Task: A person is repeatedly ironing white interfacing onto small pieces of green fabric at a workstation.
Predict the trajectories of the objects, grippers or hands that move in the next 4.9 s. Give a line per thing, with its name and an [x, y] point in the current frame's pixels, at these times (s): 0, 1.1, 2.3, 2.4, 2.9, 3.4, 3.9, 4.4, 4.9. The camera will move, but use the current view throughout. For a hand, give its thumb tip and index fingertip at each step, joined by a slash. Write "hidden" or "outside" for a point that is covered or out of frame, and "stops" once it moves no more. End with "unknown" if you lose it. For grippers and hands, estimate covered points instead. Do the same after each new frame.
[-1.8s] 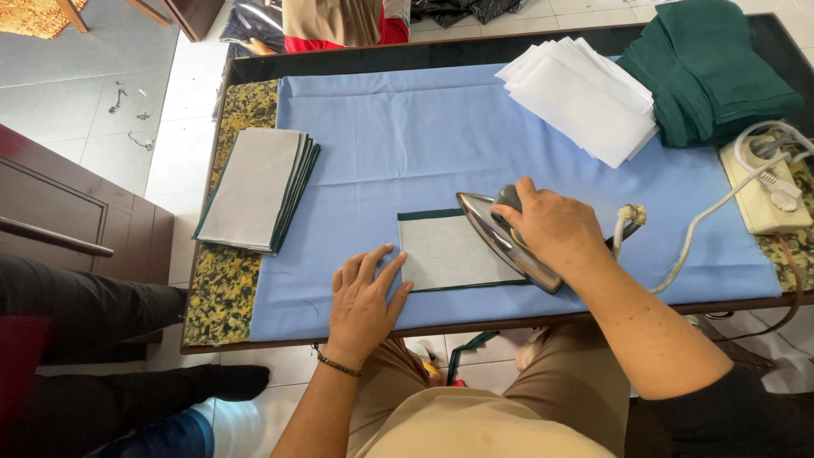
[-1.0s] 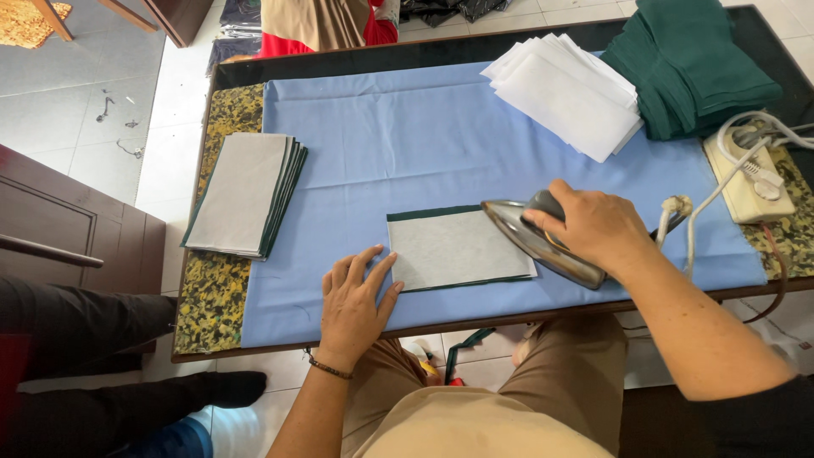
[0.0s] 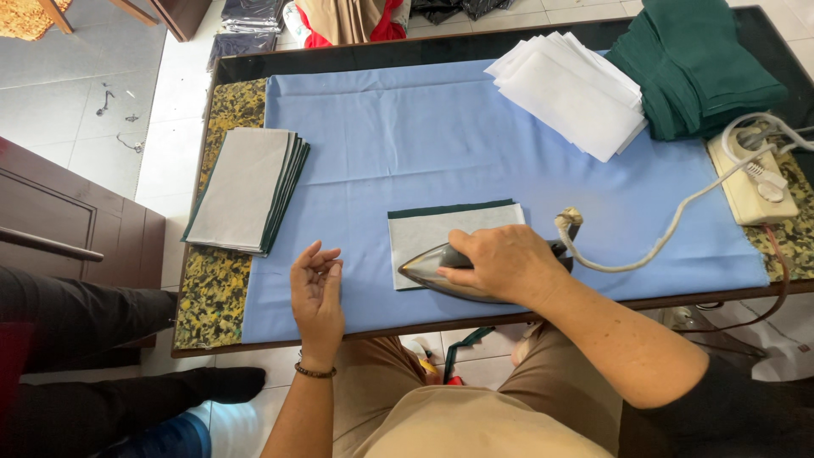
grey electric iron: [473, 267] [449, 249] [478, 233] [491, 229] [577, 219] [631, 209] [653, 216] stops
green fabric piece: hidden hidden hidden hidden hidden hidden [703, 57] [702, 54] [720, 117]
left hand: [334, 268]/[318, 244] [398, 288]/[356, 238] [399, 286]/[397, 272] [398, 286]/[396, 272] [399, 287]/[396, 270] [374, 266]/[368, 243] [371, 265]/[366, 254] [385, 227]/[383, 219] [679, 145]/[694, 102]
right hand: [442, 272]/[470, 258] [410, 241]/[443, 230] [442, 211]/[474, 199] [457, 204]/[488, 195] [550, 184]/[586, 188] [604, 182]/[637, 160] [705, 97]/[711, 91] [722, 71]/[714, 82] [719, 103]/[704, 97]

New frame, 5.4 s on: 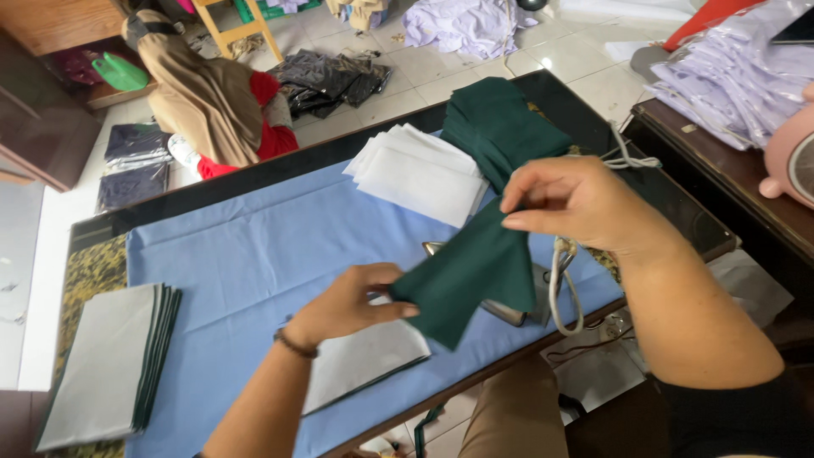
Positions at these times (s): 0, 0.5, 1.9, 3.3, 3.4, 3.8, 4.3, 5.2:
grey electric iron: [524, 293] [524, 293] [524, 293] [524, 293] [524, 293] [524, 293] [524, 293] [381, 334]
green fabric piece: [468, 274] [326, 311] [336, 403] stops
white interfacing sheet: [417, 181] [417, 181] [417, 172] [350, 340] [351, 345] [354, 346] [350, 351] [350, 351]
left hand: [410, 314]/[410, 299] [269, 366]/[282, 351] [289, 410]/[285, 394] [283, 381]/[268, 361] [296, 387]/[277, 365] [298, 387]/[277, 370] [301, 392]/[285, 370] [298, 388]/[293, 365]
right hand: [510, 227]/[503, 208] [407, 298]/[396, 301] [443, 218]/[437, 224] [380, 361]/[360, 354] [381, 369]/[363, 362] [394, 369]/[380, 363] [401, 354]/[389, 344] [350, 312]/[368, 293]

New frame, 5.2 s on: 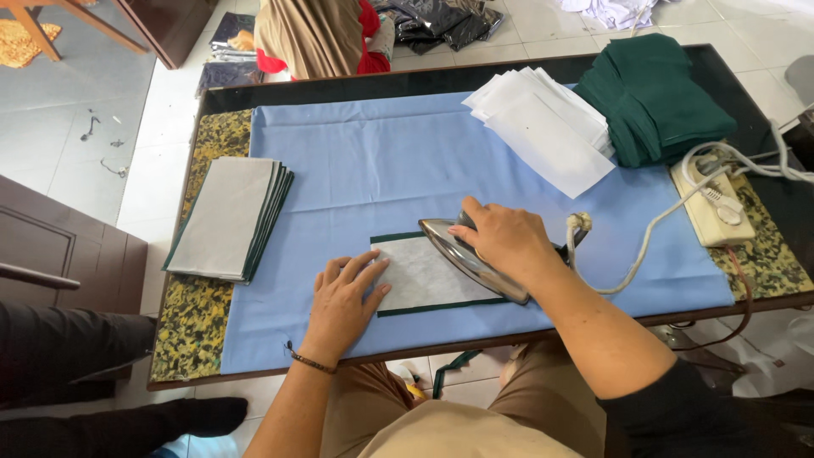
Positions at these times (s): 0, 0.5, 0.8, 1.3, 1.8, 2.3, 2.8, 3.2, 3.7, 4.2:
grey electric iron: [486, 258] [474, 257] [473, 248] [442, 257] [395, 267] [391, 278] [379, 289] [373, 296] [372, 293] [378, 291]
left hand: [386, 286]/[385, 265] [386, 287]/[382, 262] [385, 288]/[381, 262] [382, 290]/[375, 262] [379, 292]/[356, 248] [379, 293]/[353, 247] [296, 273]/[260, 254] [268, 277]/[247, 262] stops
right hand: [456, 231]/[475, 220] [454, 234]/[472, 220] [466, 221]/[487, 207] [443, 233]/[466, 223] [400, 248]/[417, 236] [392, 254]/[408, 240] [380, 278]/[384, 255] [378, 288]/[388, 275] [378, 293]/[391, 281] [380, 296]/[392, 279]

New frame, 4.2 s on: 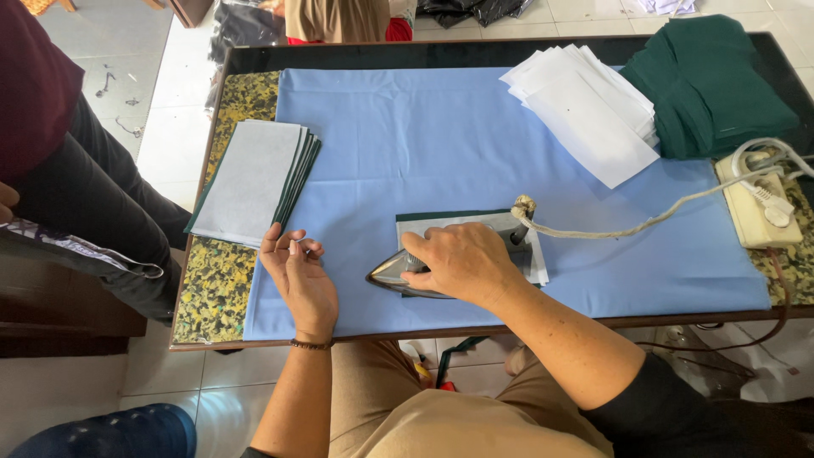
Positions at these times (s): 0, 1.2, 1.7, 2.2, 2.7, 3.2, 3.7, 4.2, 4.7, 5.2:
grey electric iron: [444, 268] [443, 268] [443, 267] [443, 268] [484, 264] [466, 244] [485, 240] [507, 240] [540, 237] [510, 262]
left hand: [291, 245]/[276, 230] [292, 245]/[282, 230] [291, 245]/[282, 230] [291, 246]/[281, 231] [384, 260]/[376, 249] [412, 287]/[393, 258] [410, 285]/[405, 265] [419, 272]/[407, 233] [421, 273]/[408, 232] [404, 264]/[402, 246]
right hand: [410, 274]/[424, 257] [407, 273]/[426, 259] [407, 274]/[428, 260] [407, 275]/[423, 257] [446, 264]/[470, 249] [425, 233]/[450, 220] [447, 225]/[474, 213] [473, 217]/[504, 207] [509, 208]/[541, 205] [479, 270]/[501, 244]

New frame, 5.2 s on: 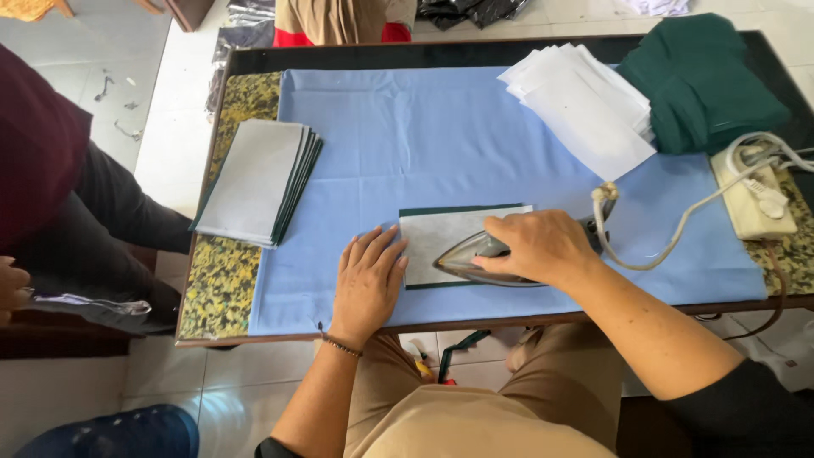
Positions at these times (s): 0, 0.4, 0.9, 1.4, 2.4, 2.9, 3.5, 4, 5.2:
grey electric iron: [511, 257] [514, 255] [493, 249] [502, 241] [528, 232] [590, 236] [605, 227] stops
green fabric piece: hidden hidden hidden hidden hidden hidden [719, 68] [715, 71] [504, 282]
left hand: [407, 260]/[405, 242] [406, 257]/[404, 242] [414, 266]/[405, 240] [415, 266]/[408, 238] [412, 268]/[409, 248] [407, 263]/[402, 236] [374, 245]/[371, 231] [358, 242]/[354, 229] [455, 252]/[442, 242]
right hand: [481, 264]/[502, 238] [484, 260]/[507, 240] [457, 239]/[481, 225] [464, 226]/[489, 211] [493, 208]/[523, 201] [553, 211]/[588, 197] [715, 119]/[726, 114] [735, 101]/[729, 116] [575, 246]/[579, 219]

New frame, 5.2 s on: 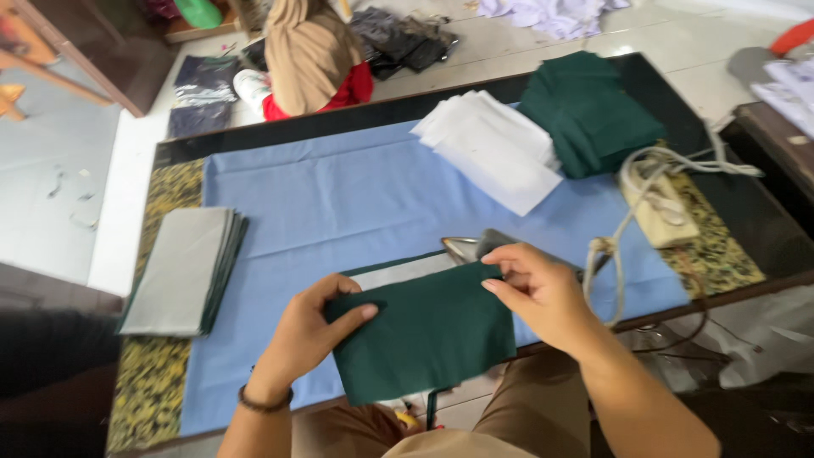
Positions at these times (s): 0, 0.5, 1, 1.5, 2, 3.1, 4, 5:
grey electric iron: [499, 249] [499, 249] [493, 270] [488, 280] [488, 280] [488, 280] [488, 280] [437, 283]
green fabric piece: [424, 333] [404, 306] [406, 296] [413, 334] stops
white interfacing sheet: [499, 168] [499, 168] [499, 168] [499, 168] [508, 164] [425, 274] [409, 295] [411, 299]
left hand: [376, 309]/[365, 300] [349, 292]/[342, 285] [347, 279]/[338, 273] [342, 278]/[339, 275] [335, 276]/[330, 268] [361, 299]/[341, 273] [349, 319]/[339, 297] [353, 323]/[350, 304]
right hand: [491, 286]/[489, 259] [456, 269]/[455, 253] [495, 249]/[506, 228] [535, 208]/[541, 199] [564, 212]/[544, 182] [488, 260]/[496, 239] [465, 283]/[464, 279] [451, 235]/[483, 227]

